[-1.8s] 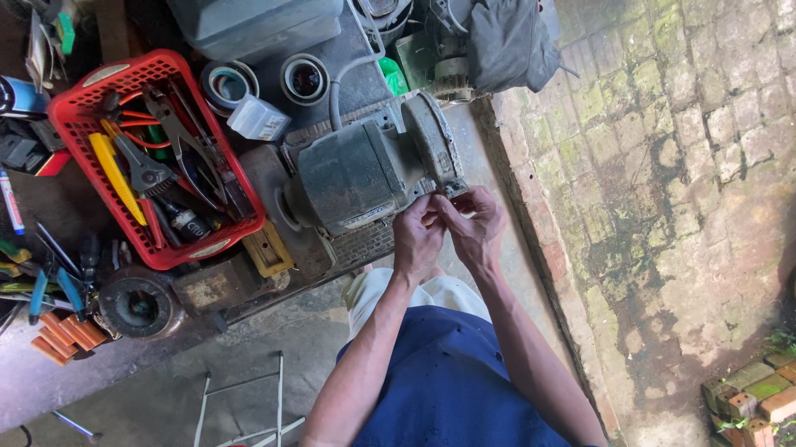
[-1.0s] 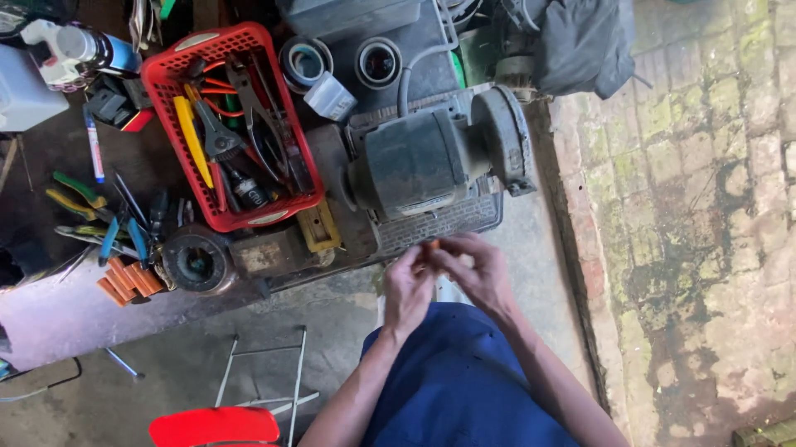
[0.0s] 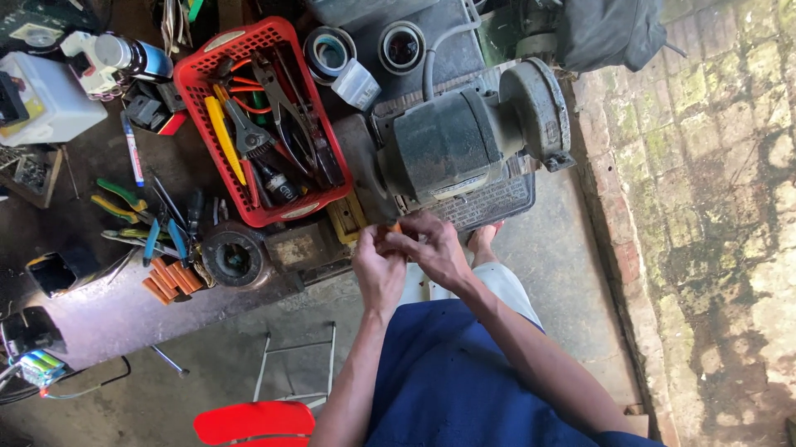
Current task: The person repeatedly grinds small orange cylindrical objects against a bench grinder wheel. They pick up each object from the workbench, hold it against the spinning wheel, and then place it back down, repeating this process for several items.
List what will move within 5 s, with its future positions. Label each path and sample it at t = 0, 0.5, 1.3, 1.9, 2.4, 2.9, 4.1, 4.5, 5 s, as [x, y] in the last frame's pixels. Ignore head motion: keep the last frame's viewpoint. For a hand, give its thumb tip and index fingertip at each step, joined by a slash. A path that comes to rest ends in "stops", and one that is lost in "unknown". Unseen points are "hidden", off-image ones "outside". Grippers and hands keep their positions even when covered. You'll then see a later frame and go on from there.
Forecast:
orange cylindrical battery cell: [396, 231] [401, 232] [374, 262] [191, 333] [123, 299] hidden [138, 295] stops
orange cylindrical battery cell: [157, 291] [157, 291] [157, 291] [157, 291] [157, 291] [151, 286] [408, 246] [407, 220] [401, 219]
left hand: [397, 237]/[392, 230] [403, 250]/[397, 227] [370, 259]/[365, 259] [200, 340]/[194, 335] [122, 308]/[103, 304] [139, 300]/[135, 298] [408, 253]/[399, 245] [416, 230]/[408, 224] [410, 226]/[400, 218]
right hand: [387, 235]/[395, 237] [396, 241]/[402, 227] [389, 271]/[395, 259] [503, 292]/[511, 291] [491, 300]/[501, 296] [467, 305]/[478, 305] [395, 273]/[406, 247] [400, 236]/[406, 230] [394, 231]/[396, 231]

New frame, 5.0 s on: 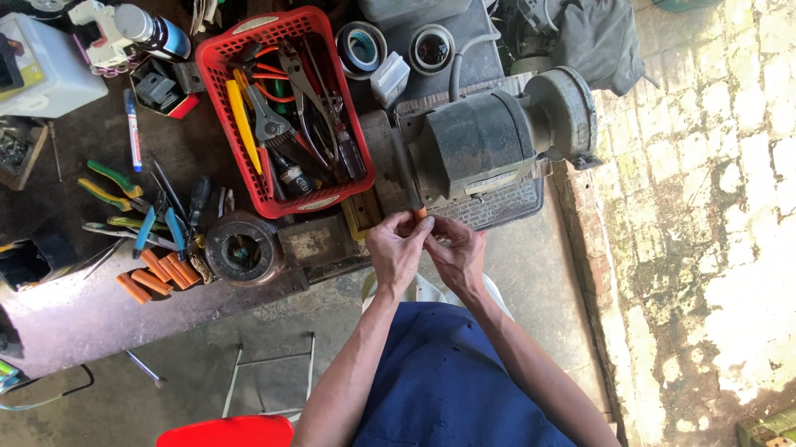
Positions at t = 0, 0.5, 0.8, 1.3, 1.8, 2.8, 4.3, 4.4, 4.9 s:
orange cylindrical battery cell: [420, 216] [419, 216] [424, 214] [419, 214] [430, 253] [432, 240] [418, 215] [418, 217] [412, 233]
left hand: [435, 221]/[425, 214] [429, 222]/[423, 214] [436, 218]/[423, 215] [432, 219]/[425, 217] [434, 250]/[427, 244] [428, 233]/[415, 217] [431, 231]/[422, 222] [426, 227]/[420, 221] [419, 233]/[408, 228]
right hand: [421, 225]/[422, 225] [417, 230]/[414, 229] [418, 227]/[421, 217] [419, 228]/[417, 221] [419, 260]/[418, 242] [421, 253]/[433, 230] [416, 220]/[418, 211] [410, 223]/[418, 215] [401, 239]/[405, 234]

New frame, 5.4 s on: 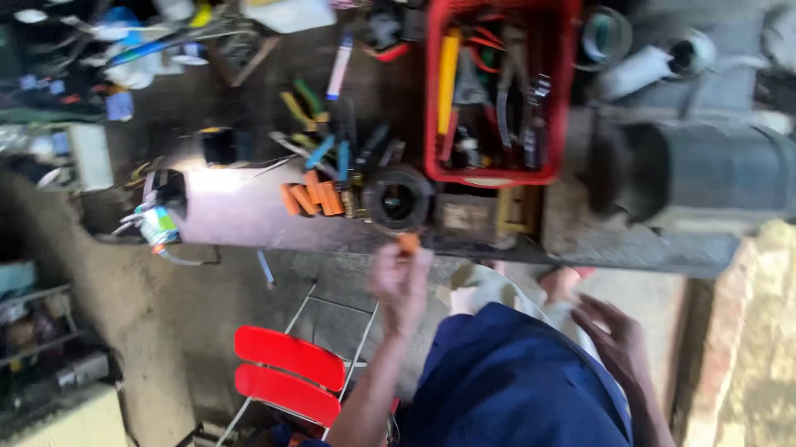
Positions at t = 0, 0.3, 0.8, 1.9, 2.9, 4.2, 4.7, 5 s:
orange cylindrical battery cell: [407, 243] [267, 207] [279, 182] [279, 182] [279, 182] hidden hidden hidden
orange cylindrical battery cell: [303, 200] [303, 200] [303, 200] [570, 294] [729, 279] [780, 238] [789, 236] [789, 240]
left hand: [424, 252]/[414, 246] [266, 199]/[277, 226] [280, 192]/[266, 178] [594, 298]/[602, 292] [774, 293]/[757, 278] outside stops
right hand: [574, 315]/[578, 300] [596, 330]/[600, 325] [593, 330]/[600, 325] [555, 307]/[553, 295] [733, 292]/[743, 281] [787, 249]/[793, 250] [792, 247]/outside [786, 250]/[794, 256]

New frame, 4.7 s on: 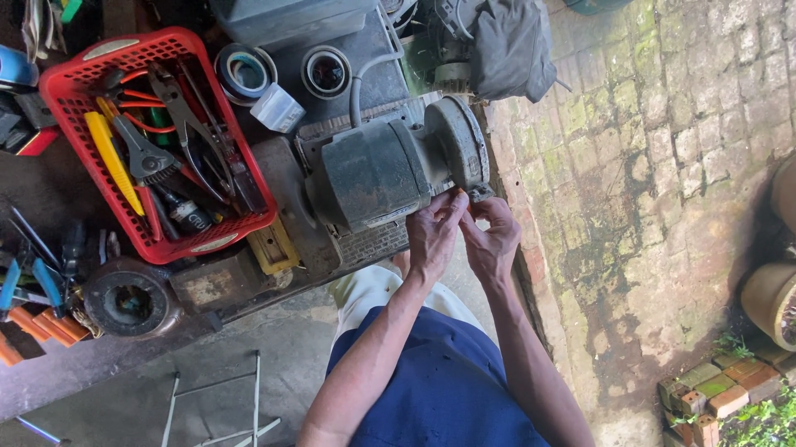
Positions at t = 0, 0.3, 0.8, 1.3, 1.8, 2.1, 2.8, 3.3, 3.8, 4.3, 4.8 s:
orange cylindrical battery cell: [460, 192] [462, 195] [464, 201] [465, 205] [466, 208] [467, 205] [463, 202] [467, 234] [461, 198] stops
left hand: [467, 195]/[464, 190] [468, 195]/[463, 189] [465, 196]/[461, 187] [464, 197]/[461, 186] [466, 197]/[463, 188] [466, 196]/[464, 187] [470, 203]/[466, 193] [476, 239]/[474, 224] [470, 202]/[463, 195] [468, 199]/[463, 196] [469, 195]/[466, 195]
right hand: [461, 203]/[466, 205] [461, 205]/[468, 207] [457, 204]/[463, 207] [459, 205]/[469, 208] [458, 206]/[472, 207] [458, 208]/[467, 210] [454, 212]/[469, 208] [453, 237]/[461, 221] [458, 211]/[460, 205] stops

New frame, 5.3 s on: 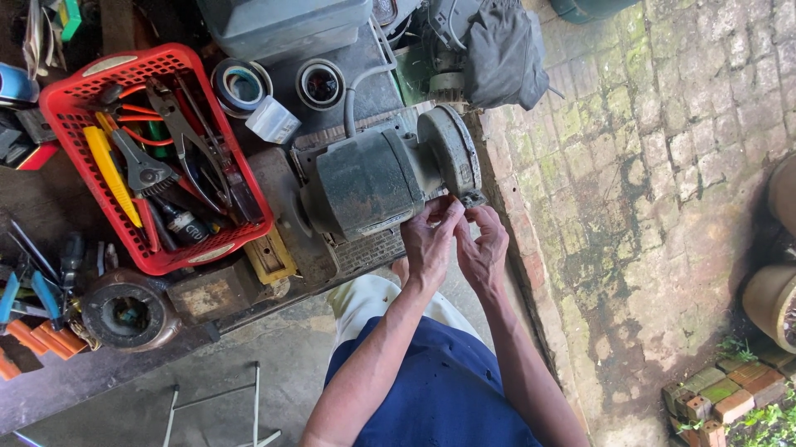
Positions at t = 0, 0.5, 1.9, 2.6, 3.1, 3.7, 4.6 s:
orange cylindrical battery cell: [454, 201] [453, 200] [459, 211] [338, 266] [316, 261] [313, 270] [319, 267]
left hand: [464, 203]/[461, 201] [460, 202]/[457, 199] [461, 202]/[457, 195] [350, 270]/[350, 266] [325, 264]/[325, 256] [309, 281]/[317, 269] [328, 271]/[327, 271]
right hand: [458, 213]/[457, 217] [457, 212]/[461, 219] [456, 212]/[461, 215] [344, 278]/[347, 271] [316, 272]/[324, 268] [309, 287]/[312, 273] [317, 283]/[315, 270]

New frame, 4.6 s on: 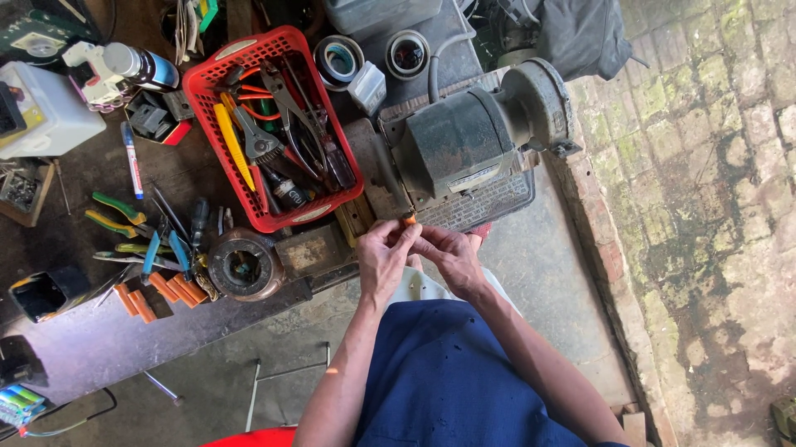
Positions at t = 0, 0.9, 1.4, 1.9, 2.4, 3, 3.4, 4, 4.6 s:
orange cylindrical battery cell: [409, 222] [409, 215] [417, 227] [410, 215] [407, 231] [400, 262] [409, 259] [505, 216] [540, 163]
left hand: [418, 225]/[416, 227] [423, 217]/[417, 219] [426, 230]/[416, 222] [425, 216]/[412, 217] [420, 228]/[404, 227] [412, 257]/[398, 258] [417, 252]/[404, 256] [527, 215]/[507, 213] [558, 160]/[547, 158]
right hand: [408, 237]/[404, 227] [405, 231]/[402, 224] [411, 234]/[407, 228] [407, 232]/[408, 226] [407, 242]/[405, 241] [396, 267]/[392, 249] [397, 265]/[392, 248] [499, 229]/[509, 217] [537, 173]/[542, 167]

